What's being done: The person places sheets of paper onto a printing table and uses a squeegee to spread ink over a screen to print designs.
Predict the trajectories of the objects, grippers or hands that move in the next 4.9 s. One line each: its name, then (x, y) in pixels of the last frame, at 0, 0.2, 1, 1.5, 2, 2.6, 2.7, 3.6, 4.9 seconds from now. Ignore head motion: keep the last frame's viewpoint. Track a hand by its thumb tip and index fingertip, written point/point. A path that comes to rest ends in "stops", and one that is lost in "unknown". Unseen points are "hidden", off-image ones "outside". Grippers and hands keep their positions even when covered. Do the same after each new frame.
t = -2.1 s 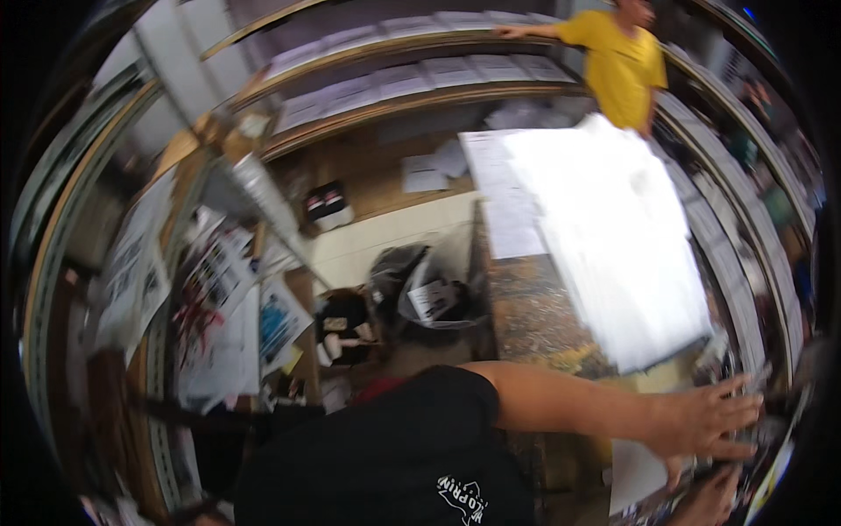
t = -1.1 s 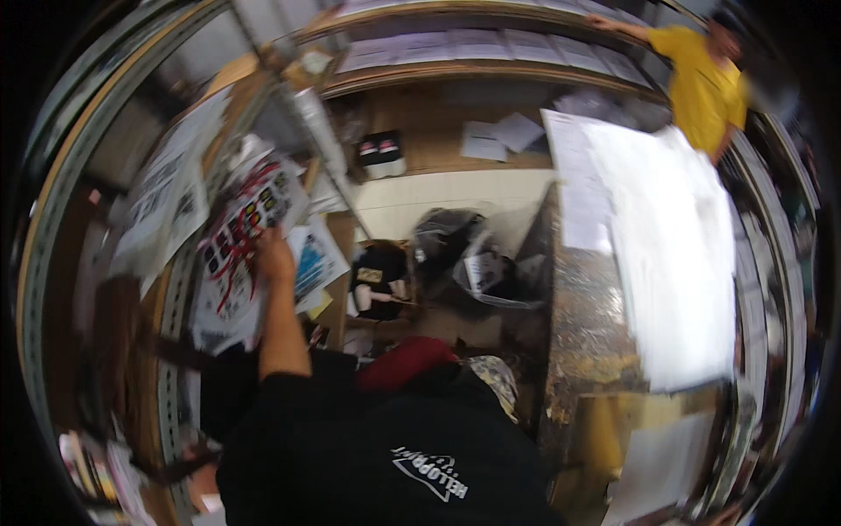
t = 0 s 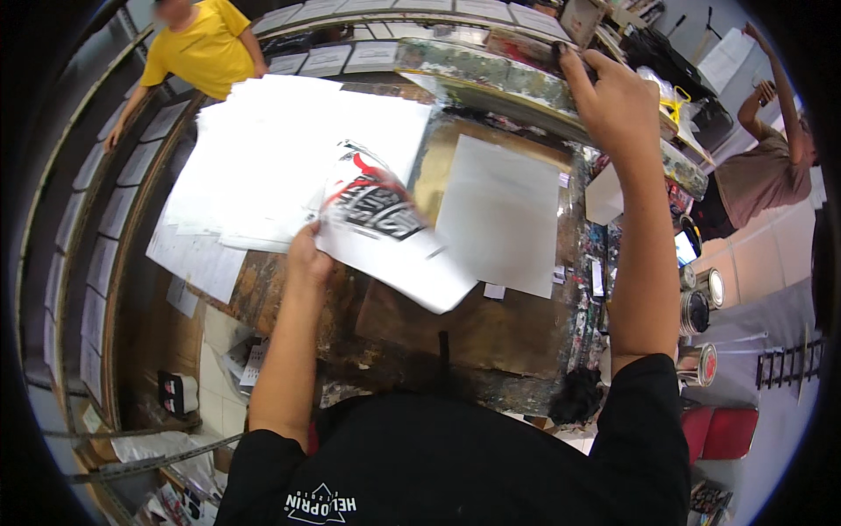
paint-stained screen printing frame: (545, 103) (547, 102) (543, 110) (535, 108) (498, 161) (498, 205) stops
wooden squeegee: (559, 63) (558, 63) (550, 74) (544, 71) (532, 170) (527, 175) (528, 148) (511, 133) (520, 152)
red and black PRATAMA printed sheet: (384, 224) (404, 223) (463, 205) (456, 206) (380, 184) stops
left hand: (309, 218)/(322, 211) (301, 209)/(315, 201) (406, 231)/(399, 218) (408, 251)/(409, 254) (423, 218)/(393, 151) (416, 306)/(381, 246) (416, 306)/(381, 246) (414, 317)/(358, 261) (409, 307)/(361, 256)
right hand: (561, 57)/(582, 69) (560, 58)/(580, 72) (553, 68)/(576, 80) (556, 69)/(580, 84) (530, 177)/(554, 163) (539, 194)/(534, 175) (535, 162)/(530, 142) (512, 134)/(502, 115) (524, 157)/(516, 135)

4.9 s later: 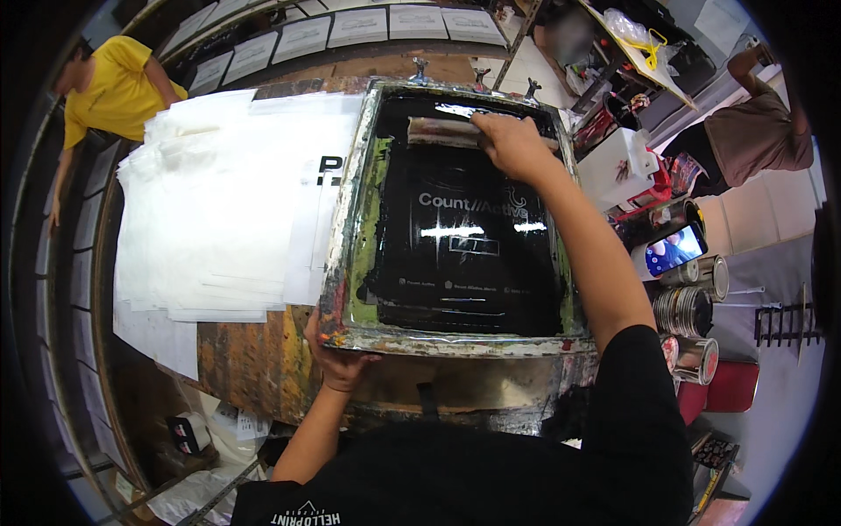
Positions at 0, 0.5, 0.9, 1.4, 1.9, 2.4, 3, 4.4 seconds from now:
paint-stained screen printing frame: (460, 217) (457, 220) (465, 219) (462, 221) (462, 217) (458, 216) (452, 223) (413, 242)
wooden squeegee: (484, 137) (482, 165) (483, 294) (487, 273) (477, 263) (481, 131) (470, 263) (424, 330)
left hand: (376, 361)/(313, 307) (378, 353)/(315, 302) (381, 342)/(322, 291) (390, 335)/(326, 281) (388, 347)/(326, 293) (389, 352)/(326, 296) (379, 352)/(317, 294) (343, 361)/(288, 311)
right hand: (488, 143)/(475, 115) (491, 173)/(476, 153) (499, 296)/(479, 275) (492, 292)/(487, 259) (481, 277)/(476, 249) (479, 143)/(474, 117) (488, 274)/(470, 243) (413, 341)/(412, 312)

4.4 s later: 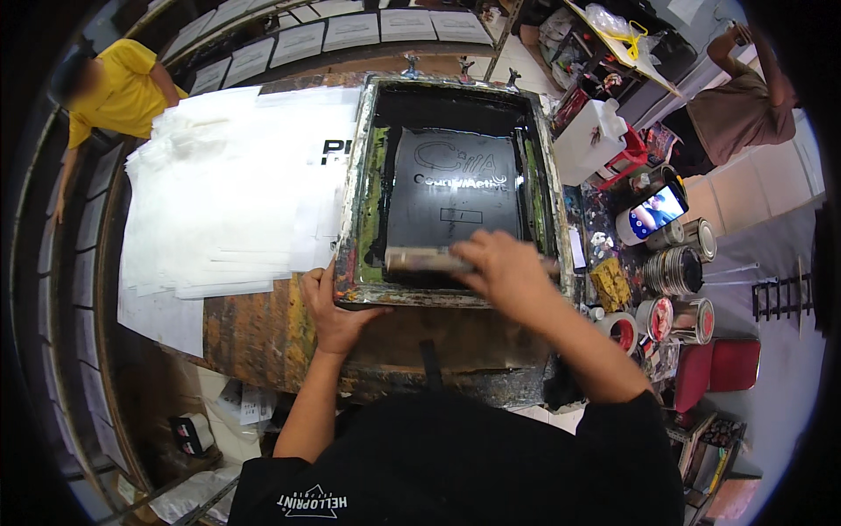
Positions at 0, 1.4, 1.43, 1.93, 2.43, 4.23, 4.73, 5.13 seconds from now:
paint-stained screen printing frame: (453, 192) (423, 195) (421, 194) (375, 142) (363, 71) hidden hidden hidden
wooden squeegee: (470, 262) (441, 278) (440, 286) (405, 88) outside hidden hidden hidden
red and black PRATAMA printed sheet: (319, 191) (319, 191) (319, 191) (319, 191) (366, 219) (610, 291) stops
white Count//Active printed sheet: hidden hidden hidden hidden hidden (405, 443) (397, 423) (370, 432)
left hand: (389, 308)/(337, 259) (353, 326)/(295, 275) (351, 325)/(292, 273) (274, 212)/(226, 190) (287, 242)/(251, 220) (477, 513)/(476, 510) (433, 474)/(446, 496) (380, 393)/(373, 403)
right hand: (461, 273)/(459, 246) (426, 289)/(430, 263) (426, 299)/(428, 271) (370, 106)/(432, 101) outside/(410, 9) unknown

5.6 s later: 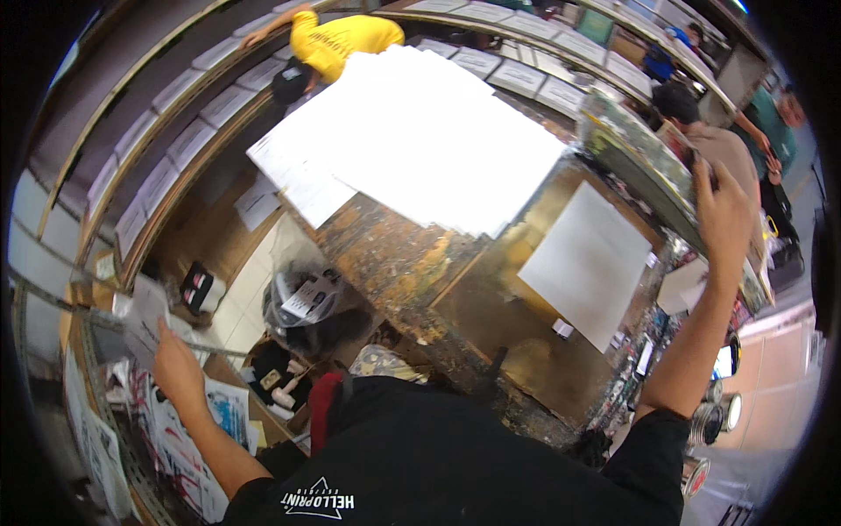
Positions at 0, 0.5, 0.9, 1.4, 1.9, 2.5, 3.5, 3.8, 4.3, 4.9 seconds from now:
paint-stained screen printing frame: (664, 184) (684, 181) (683, 192) (678, 183) (661, 183) (606, 227) (532, 275) (534, 280) (537, 275) (537, 274)
wooden squeegee: (696, 164) (709, 164) (709, 175) (705, 162) (687, 160) (645, 222) (570, 248) (511, 330) (490, 358) (575, 240)
white Count//Active printed sheet: (147, 322) (385, 165) (517, 224) (548, 255) (543, 262) (529, 264) hidden hidden hidden hidden
left hand: (173, 335)/(161, 321) (462, 170)/(464, 143) (594, 250)/(586, 239) (534, 350)/(558, 299) (533, 377)/(558, 318) (472, 225)/(474, 156) (413, 333)/(407, 261) (412, 327)/(405, 260) (415, 326)/(414, 270) (408, 333)/(407, 269)
right hand: (700, 162)/(709, 165) (695, 150)/(710, 163) (684, 145)/(704, 168) (682, 123)/(698, 177) (668, 121)/(688, 174) (611, 199)/(654, 185) (549, 247)/(560, 238) (490, 327)/(505, 314) (465, 359)/(481, 337) (555, 234)/(567, 228)

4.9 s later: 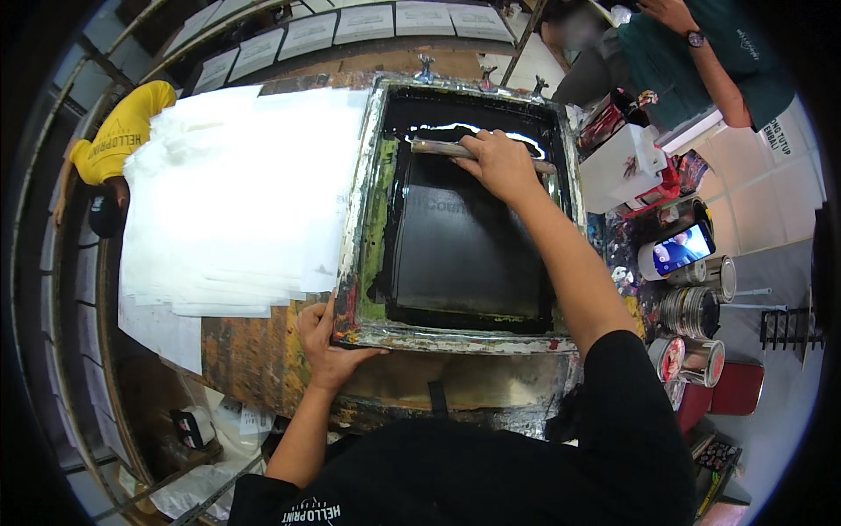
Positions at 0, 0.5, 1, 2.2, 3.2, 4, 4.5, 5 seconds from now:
wooden squeegee: (482, 155) (498, 113) (506, 192) (502, 305) (503, 308) (498, 314) stops
left hand: (384, 350)/(338, 294) (378, 347)/(325, 290) (383, 343)/(326, 285) (385, 328)/(326, 274) (384, 326)/(327, 272) (394, 330)/(323, 281) (404, 324)/(334, 280) (391, 328)/(333, 279)
right hand: (459, 161)/(467, 147) (481, 118)/(491, 109) (488, 201)/(497, 182) (476, 318)/(485, 295) (474, 324)/(488, 301) (471, 335)/(482, 306) stops

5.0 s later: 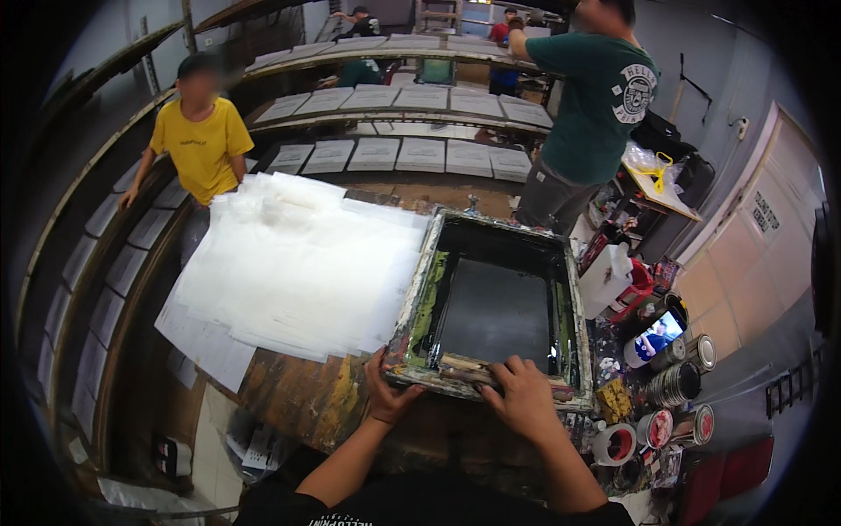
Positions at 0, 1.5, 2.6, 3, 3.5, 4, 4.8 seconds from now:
paint-stained screen printing frame: (497, 305) (497, 309) (497, 310) (497, 311) (491, 308) (498, 282) (514, 261)
wooden squeegee: (506, 379) (504, 379) (501, 378) (500, 379) (502, 377) (530, 284) (539, 233)
white Count//Active printed sheet: hidden hidden hidden hidden hidden (456, 340) (453, 321)
left hand: (422, 390)/(381, 348) (417, 391)/(372, 349) (411, 391)/(366, 348) (412, 391)/(368, 348) (422, 387)/(374, 348) (392, 311)/(356, 274) (390, 317)/(367, 295)
right hand: (485, 391)/(495, 370) (479, 391)/(492, 373) (475, 393)/(487, 372) (474, 393)/(486, 371) (489, 394)/(495, 370) (519, 293)/(537, 283) (525, 234)/(549, 242)

